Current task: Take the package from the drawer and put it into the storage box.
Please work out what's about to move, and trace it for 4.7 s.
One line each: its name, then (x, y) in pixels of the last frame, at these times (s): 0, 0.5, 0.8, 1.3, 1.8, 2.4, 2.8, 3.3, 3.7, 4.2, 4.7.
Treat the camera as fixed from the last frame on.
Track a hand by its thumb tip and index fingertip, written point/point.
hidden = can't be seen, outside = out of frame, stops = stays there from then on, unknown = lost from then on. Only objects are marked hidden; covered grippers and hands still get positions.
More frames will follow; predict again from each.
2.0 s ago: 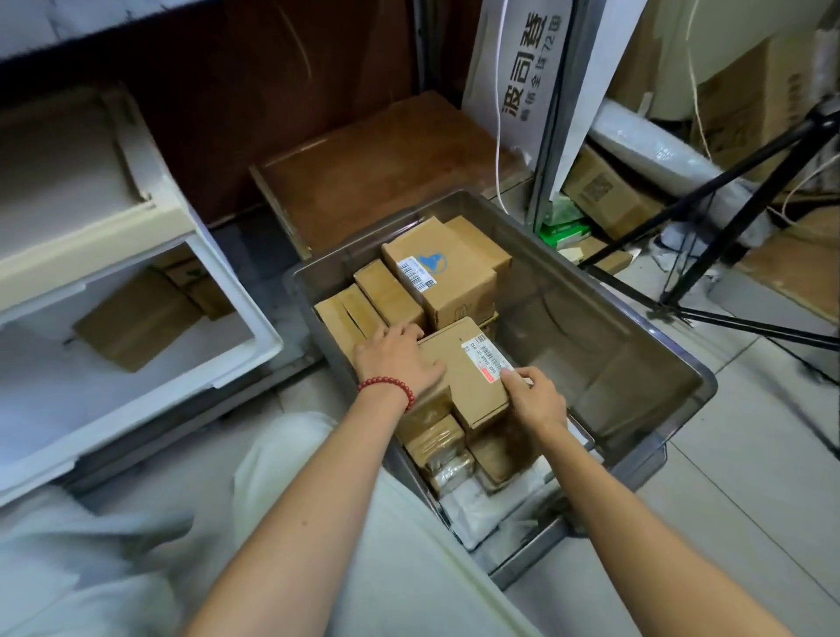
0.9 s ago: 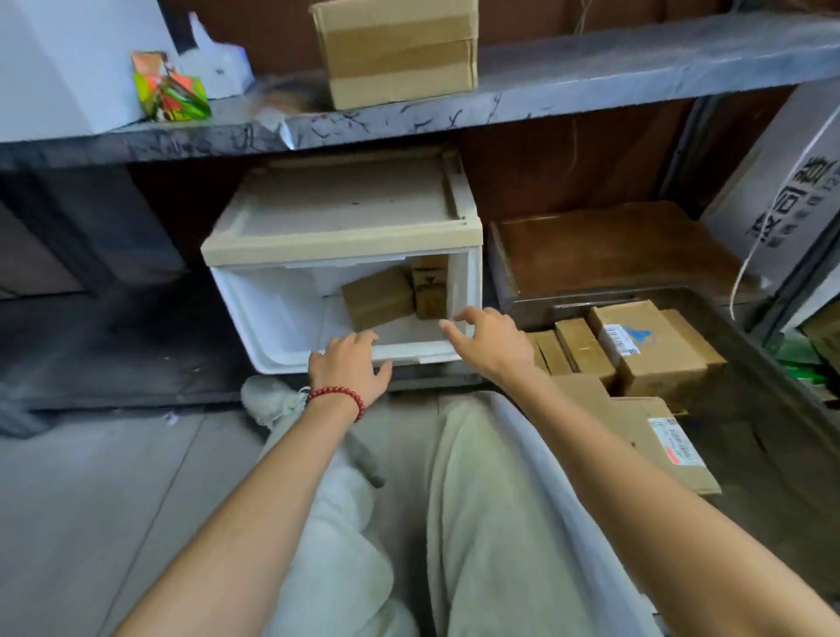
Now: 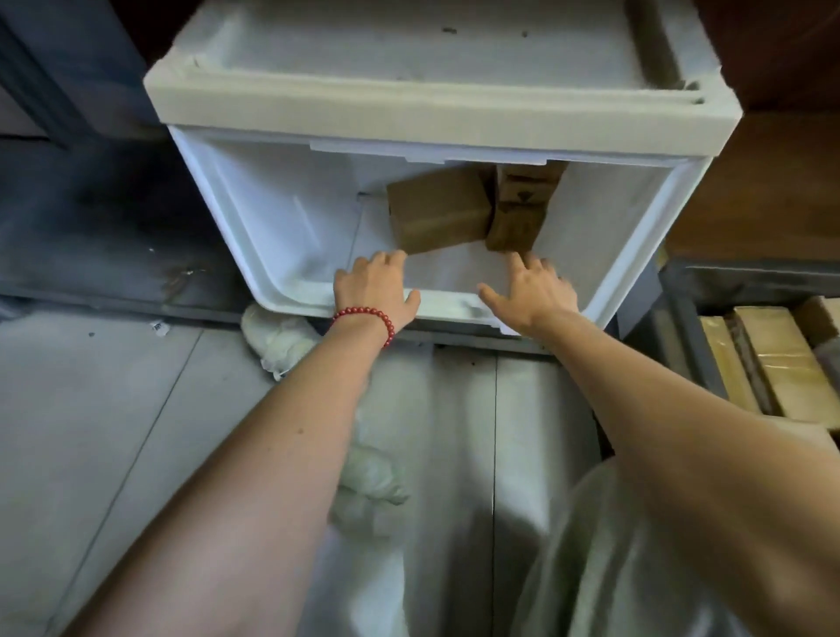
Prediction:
long cardboard box with white and blue label: (440, 208) (440, 208) (434, 200) (432, 200) (409, 225) (409, 245) (431, 350) (448, 361) (478, 354) (505, 342) outside
left hand: (415, 287)/(400, 252) (426, 246)/(390, 218) (432, 230)/(394, 202) (408, 246)/(394, 202) (395, 248)/(353, 219) (390, 253)/(349, 229) (396, 345)/(322, 290) (380, 336)/(319, 334) (318, 310)/(350, 320) (428, 351)/(388, 329) outside/(833, 244)
right hand: (481, 282)/(507, 250) (442, 236)/(474, 200) (435, 232)/(484, 187) (433, 230)/(472, 184) (436, 255)/(462, 230) (434, 253)/(467, 244) (506, 347)/(529, 319) (587, 414)/(554, 335) (568, 384)/(585, 329) (562, 378)/(607, 328) outside

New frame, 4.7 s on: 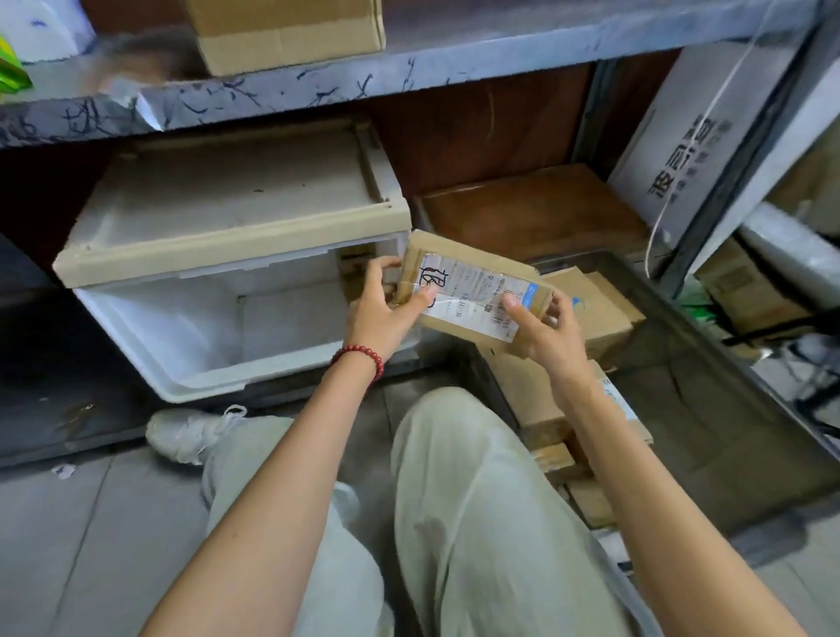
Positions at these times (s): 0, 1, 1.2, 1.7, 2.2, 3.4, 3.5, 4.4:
long cardboard box with white and blue label: (472, 294) (686, 385) (680, 391) (669, 401) (652, 405) (634, 407) (634, 406) (647, 444)
left hand: (435, 286)/(407, 263) (643, 378)/(645, 326) (647, 386)/(649, 342) (606, 355)/(601, 327) (606, 371)/(600, 346) (615, 360)/(608, 333) (615, 360)/(609, 332) (577, 345)/(570, 322)
right hand: (506, 295)/(535, 282) (700, 412)/(720, 438) (693, 426)/(717, 442) (677, 426)/(697, 440) (654, 411)/(653, 408) (618, 417)/(658, 380) (621, 421)/(660, 382) (617, 354)/(625, 335)

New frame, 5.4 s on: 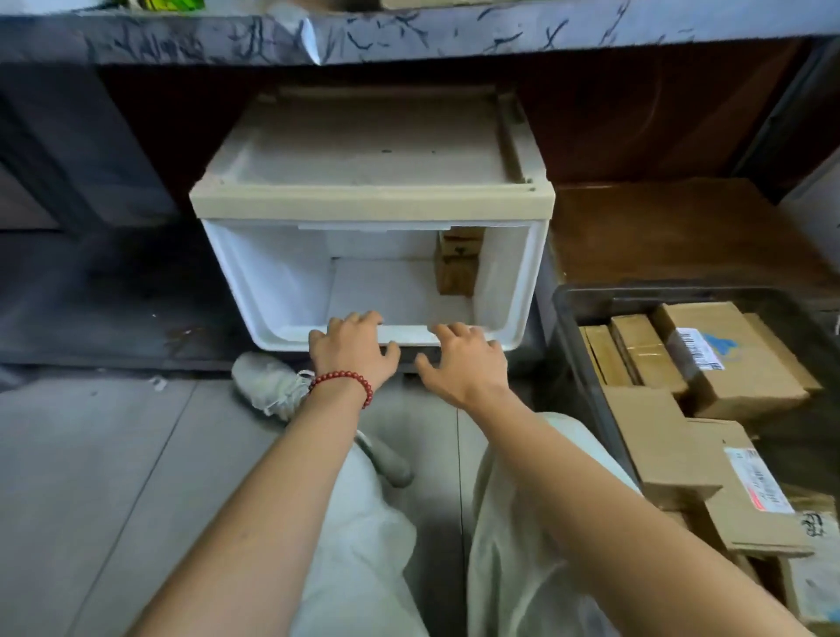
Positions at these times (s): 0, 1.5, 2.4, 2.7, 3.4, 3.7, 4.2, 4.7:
cardboard box wrapped in glossy yellow tape: (457, 274) (457, 274) (428, 245) (430, 248) (381, 286) (398, 292) (425, 345) (424, 330)
cardboard box with black scribbles on its label: (461, 242) (461, 242) (465, 263) (465, 268) (453, 288) stops
left hand: (392, 336)/(378, 316) (413, 275)/(405, 254) (415, 261)/(406, 227) (423, 255)/(413, 226) (375, 308)/(358, 268) (381, 323)/(377, 269) (410, 376)/(383, 314) (385, 313)/(358, 317)
right hand: (420, 349)/(433, 321) (439, 270)/(472, 252) (412, 294)/(423, 274) (400, 312)/(396, 296) (386, 306)/(409, 280) (410, 332)/(440, 282) (468, 358)/(469, 322) (466, 322)/(482, 294)

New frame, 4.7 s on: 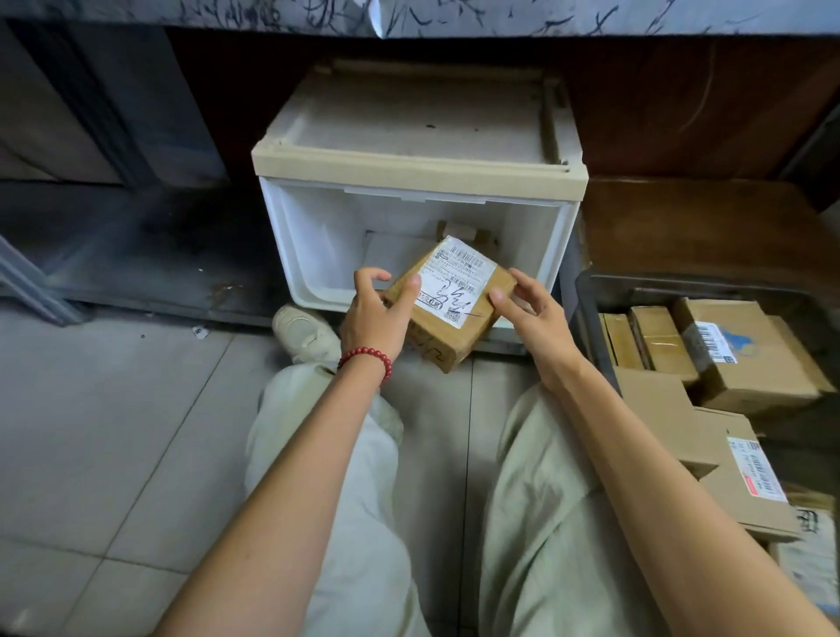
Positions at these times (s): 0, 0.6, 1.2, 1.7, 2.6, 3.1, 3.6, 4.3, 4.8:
cardboard box wrapped in glossy yellow tape: (449, 301) (470, 295) (456, 288) (658, 306) outside outside stops
left hand: (417, 275)/(392, 278) (471, 325)/(430, 247) (448, 265)/(419, 238) (637, 241)/(606, 228) outside (653, 315)/(644, 291) (440, 291)/(429, 272) (427, 285)/(417, 264) (445, 278)/(442, 255)
right hand: (489, 291)/(505, 270) (527, 275)/(530, 279) (517, 269)/(492, 288) (672, 315)/(700, 299) outside (713, 342)/(742, 333) (495, 305)/(516, 280) (473, 288)/(499, 264) (466, 285)/(488, 265)

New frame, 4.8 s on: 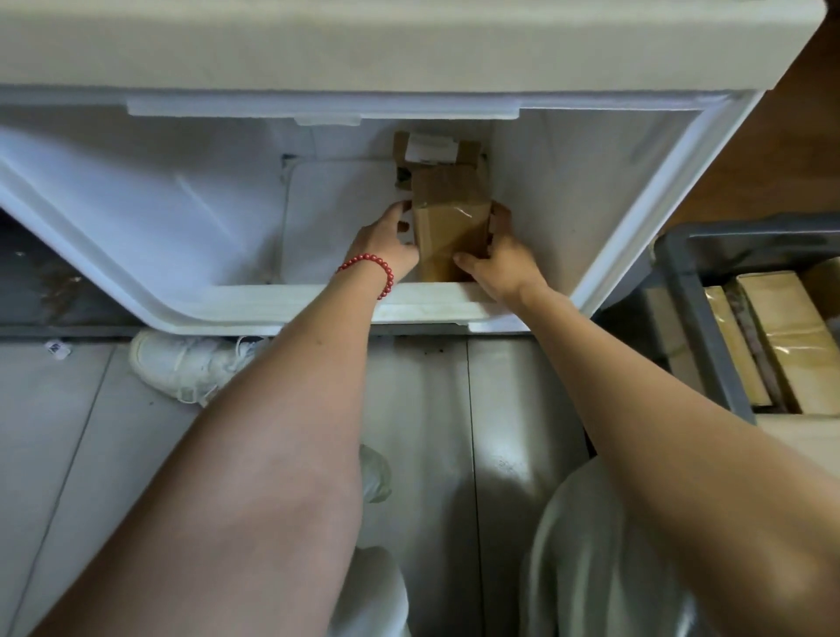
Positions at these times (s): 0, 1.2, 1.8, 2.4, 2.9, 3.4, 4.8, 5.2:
cardboard box with black scribbles on its label: (450, 221) (357, 408) (439, 429) (495, 365) (477, 366) (727, 377) outside outside
left hand: (418, 242)/(409, 198) (309, 434)/(257, 360) (283, 455)/(295, 346) (507, 576)/(357, 315) (405, 408)/(331, 340) (738, 396)/(585, 324) outside outside
right hand: (455, 253)/(486, 210) (498, 419)/(547, 288) (561, 440)/(587, 316) (650, 328)/(607, 304) (656, 326)/(584, 359) outside/(779, 285) outside outside

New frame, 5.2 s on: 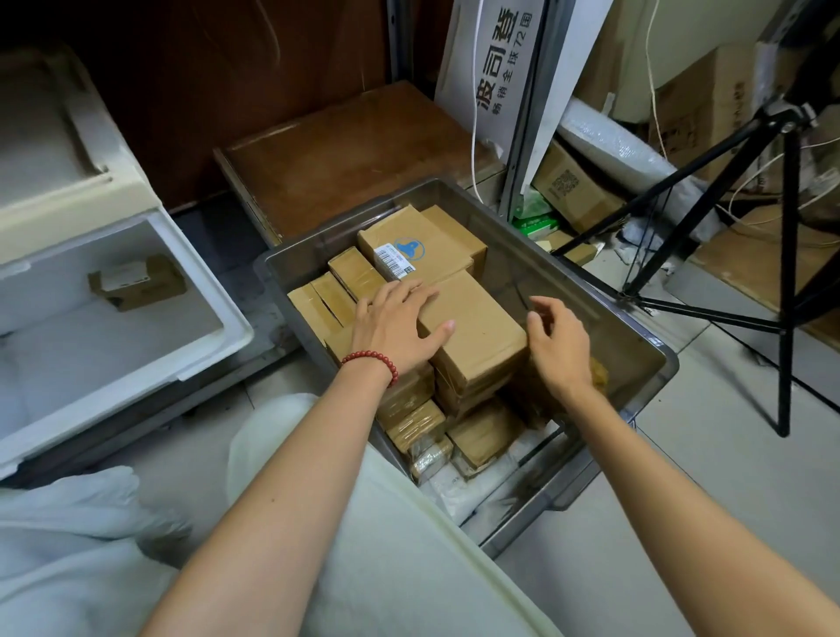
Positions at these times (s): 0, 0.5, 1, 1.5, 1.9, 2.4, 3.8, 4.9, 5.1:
cardboard box wrapped in glossy yellow tape: (577, 377) (552, 358) (531, 279) (514, 277) (499, 273) stops
small flat cardboard box with white label and green mark: (136, 282) (136, 282) (136, 282) (136, 282) (136, 282) (136, 282) (153, 295) (63, 395) (47, 417)
left hand: (449, 316)/(435, 283) (448, 325)/(434, 291) (452, 322)/(438, 288) (429, 311)/(412, 277) (268, 323)/(232, 294) (96, 399)/(53, 375) (126, 310)/(105, 285) outside outside
right hand: (534, 311)/(532, 294) (537, 365)/(564, 302) (526, 291)/(579, 237) (509, 285)/(559, 246) (356, 287)/(381, 244) (107, 398)/(137, 352) (162, 290)/(166, 258) (103, 406)/(130, 324) (110, 395)/(119, 325)

